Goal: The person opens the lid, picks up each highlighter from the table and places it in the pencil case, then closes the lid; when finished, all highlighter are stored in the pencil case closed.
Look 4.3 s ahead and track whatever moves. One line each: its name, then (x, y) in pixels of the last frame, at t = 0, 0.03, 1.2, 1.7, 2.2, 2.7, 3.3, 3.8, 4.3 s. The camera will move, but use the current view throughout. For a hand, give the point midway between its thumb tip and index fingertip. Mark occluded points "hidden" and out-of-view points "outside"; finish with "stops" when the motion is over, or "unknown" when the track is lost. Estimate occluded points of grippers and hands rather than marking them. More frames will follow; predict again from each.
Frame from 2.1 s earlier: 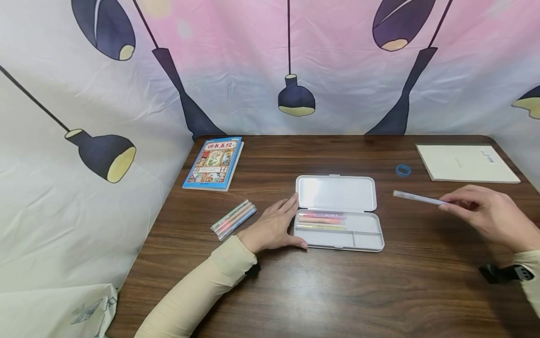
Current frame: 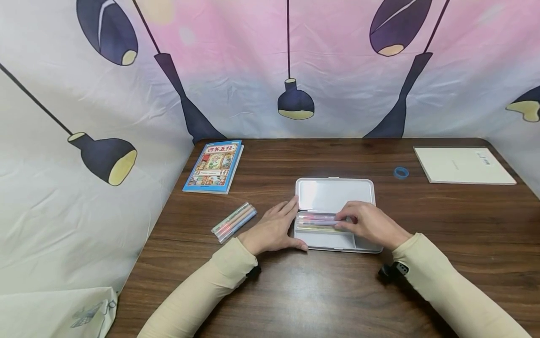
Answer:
right hand: (329, 226) (329, 226) (330, 227) (354, 232) (361, 228) (361, 228) unknown

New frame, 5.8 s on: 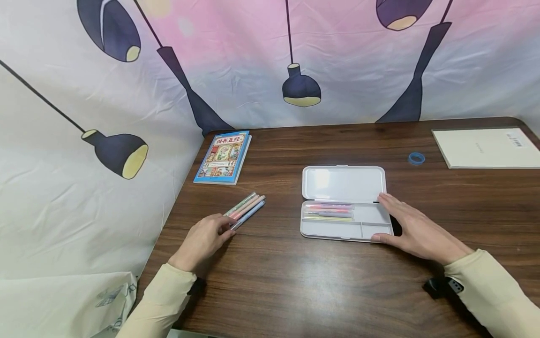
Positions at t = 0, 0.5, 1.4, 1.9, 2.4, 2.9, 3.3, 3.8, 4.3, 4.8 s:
blue highlighter: (248, 215) (249, 215) (299, 200) (328, 203) stops
left hand: (227, 230) (226, 225) (273, 207) (302, 204) (307, 207) (306, 205) (306, 205) (305, 205) (291, 204) (254, 208)

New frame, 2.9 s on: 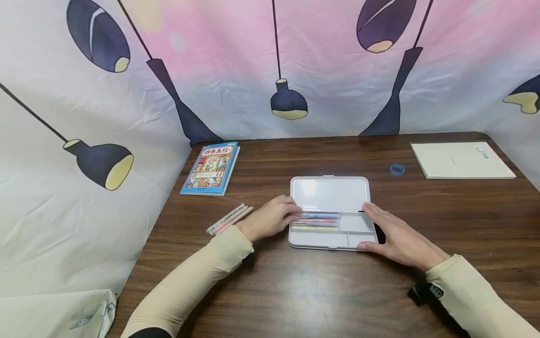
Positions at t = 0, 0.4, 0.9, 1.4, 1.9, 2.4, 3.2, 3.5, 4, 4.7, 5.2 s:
left hand: (294, 215) (294, 215) (293, 215) (280, 215) (243, 218) (216, 225) (217, 232) (217, 233) (219, 235) (219, 234) (221, 229)

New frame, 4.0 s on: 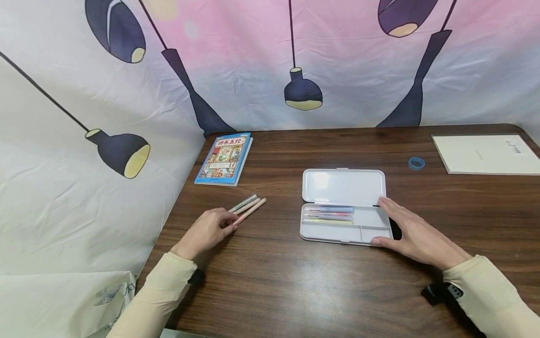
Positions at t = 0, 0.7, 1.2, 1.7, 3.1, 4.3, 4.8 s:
peach highlighter: (248, 212) (249, 213) (253, 209) (298, 209) (332, 228) stops
left hand: (231, 225) (231, 224) (233, 219) (273, 218) (309, 229) (306, 228) (293, 220)

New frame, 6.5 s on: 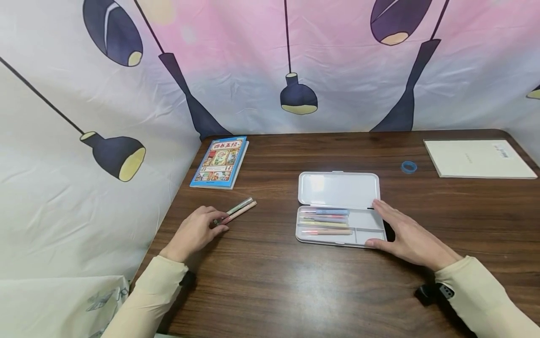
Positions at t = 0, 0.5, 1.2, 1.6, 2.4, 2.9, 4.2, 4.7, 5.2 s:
pale pink highlighter: (238, 213) (238, 214) (239, 214) (238, 214) (260, 201) (321, 211) (330, 235) stops
left hand: (221, 224) (221, 225) (221, 226) (220, 226) (241, 212) (297, 217) (308, 234) stops

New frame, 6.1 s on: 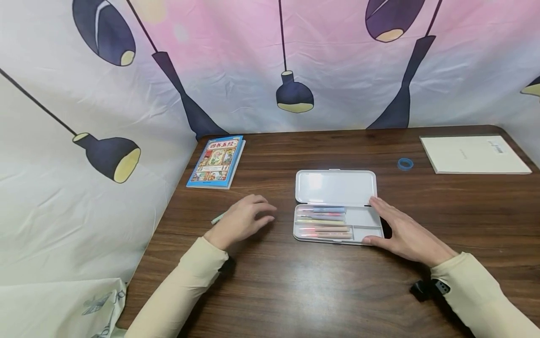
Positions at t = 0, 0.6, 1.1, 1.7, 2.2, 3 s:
pale green highlighter: (219, 219) (219, 219) (219, 219) (230, 209) stops
left hand: (267, 216) (228, 210) (216, 213) (215, 217) stops

